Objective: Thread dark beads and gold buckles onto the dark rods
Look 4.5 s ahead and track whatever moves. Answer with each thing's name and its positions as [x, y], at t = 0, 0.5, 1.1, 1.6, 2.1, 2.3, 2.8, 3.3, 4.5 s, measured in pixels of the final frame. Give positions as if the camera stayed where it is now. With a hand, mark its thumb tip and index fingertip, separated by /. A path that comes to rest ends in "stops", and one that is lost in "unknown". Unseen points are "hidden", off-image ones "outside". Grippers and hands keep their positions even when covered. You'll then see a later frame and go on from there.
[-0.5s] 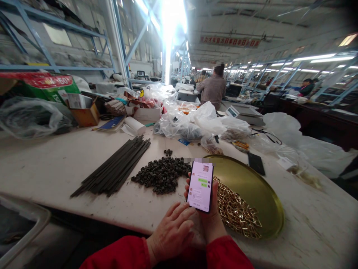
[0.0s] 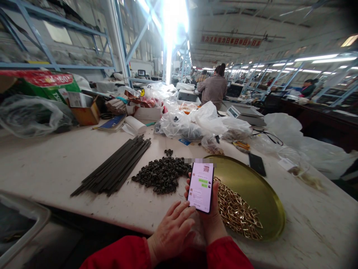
left hand: [193, 232]/[194, 226] [190, 225]/[193, 222] [189, 226]/[193, 224] [190, 227]/[194, 224] [191, 228]/[194, 224] [191, 228]/[194, 223] [191, 228]/[193, 221] [191, 226]/[193, 216] [198, 230]/[199, 219]

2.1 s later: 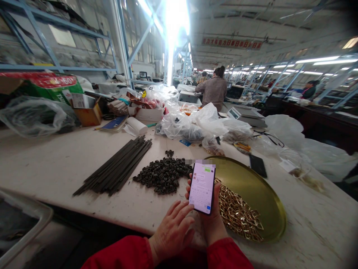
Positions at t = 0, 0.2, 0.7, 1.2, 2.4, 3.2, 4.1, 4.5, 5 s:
left hand: [191, 228]/[195, 224] [192, 228]/[194, 223] [191, 228]/[194, 222] [192, 226]/[194, 217] [199, 230]/[200, 219] [201, 227]/[202, 217] [209, 224]/[209, 213] [196, 227]/[198, 219] [192, 219]/[194, 210]

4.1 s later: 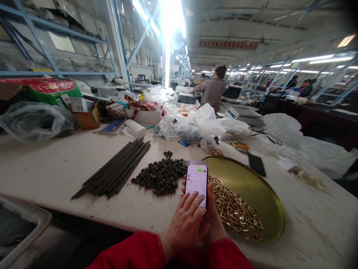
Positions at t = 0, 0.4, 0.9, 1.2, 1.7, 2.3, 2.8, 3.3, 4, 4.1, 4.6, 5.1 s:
left hand: [207, 225]/[207, 213] [194, 228]/[196, 219] [190, 220]/[192, 211] [191, 213]/[192, 204] [189, 217]/[191, 208] [187, 220]/[189, 210] [190, 218]/[192, 209] [208, 219]/[209, 208] [190, 231]/[193, 220] [192, 231]/[194, 219] [193, 229]/[195, 219] [191, 223]/[193, 215]
right hand: [210, 184]/[189, 181] [213, 184]/[192, 179] [213, 184]/[193, 179] [212, 183]/[192, 178] [212, 184]/[191, 179] [212, 184]/[191, 179] [212, 184]/[191, 180] [210, 185]/[197, 182] [208, 185]/[192, 181] [210, 185]/[191, 180] [208, 187]/[194, 183] [211, 184]/[192, 179]

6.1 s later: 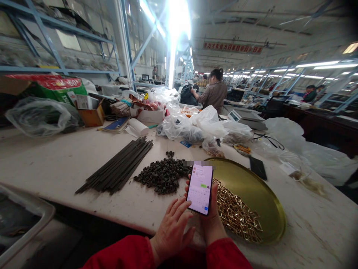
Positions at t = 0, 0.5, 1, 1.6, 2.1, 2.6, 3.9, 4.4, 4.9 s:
left hand: [190, 227]/[193, 218] [193, 225]/[195, 215] [190, 216]/[192, 207] [188, 220]/[191, 210] [192, 229]/[194, 218] [192, 229]/[195, 217] [198, 225]/[199, 214] [194, 224]/[197, 215] [203, 227]/[203, 217]

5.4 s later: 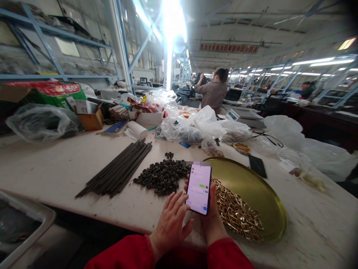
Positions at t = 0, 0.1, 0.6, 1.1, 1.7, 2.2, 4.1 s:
left hand: [189, 219]/[192, 210] [190, 218]/[192, 210] [190, 218]/[193, 211] [187, 220]/[190, 212] [192, 217]/[194, 209] [188, 219]/[191, 211] [205, 219]/[205, 208]

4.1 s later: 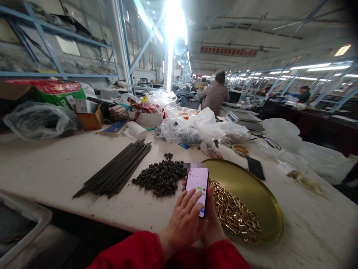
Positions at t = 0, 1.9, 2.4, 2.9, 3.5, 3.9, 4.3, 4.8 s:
left hand: [204, 221]/[204, 210] [189, 189]/[190, 184] [184, 186]/[190, 183] [184, 184]/[189, 183] [185, 183]/[191, 183] [188, 183]/[190, 184] [182, 190]/[190, 188] [185, 189]/[188, 190]

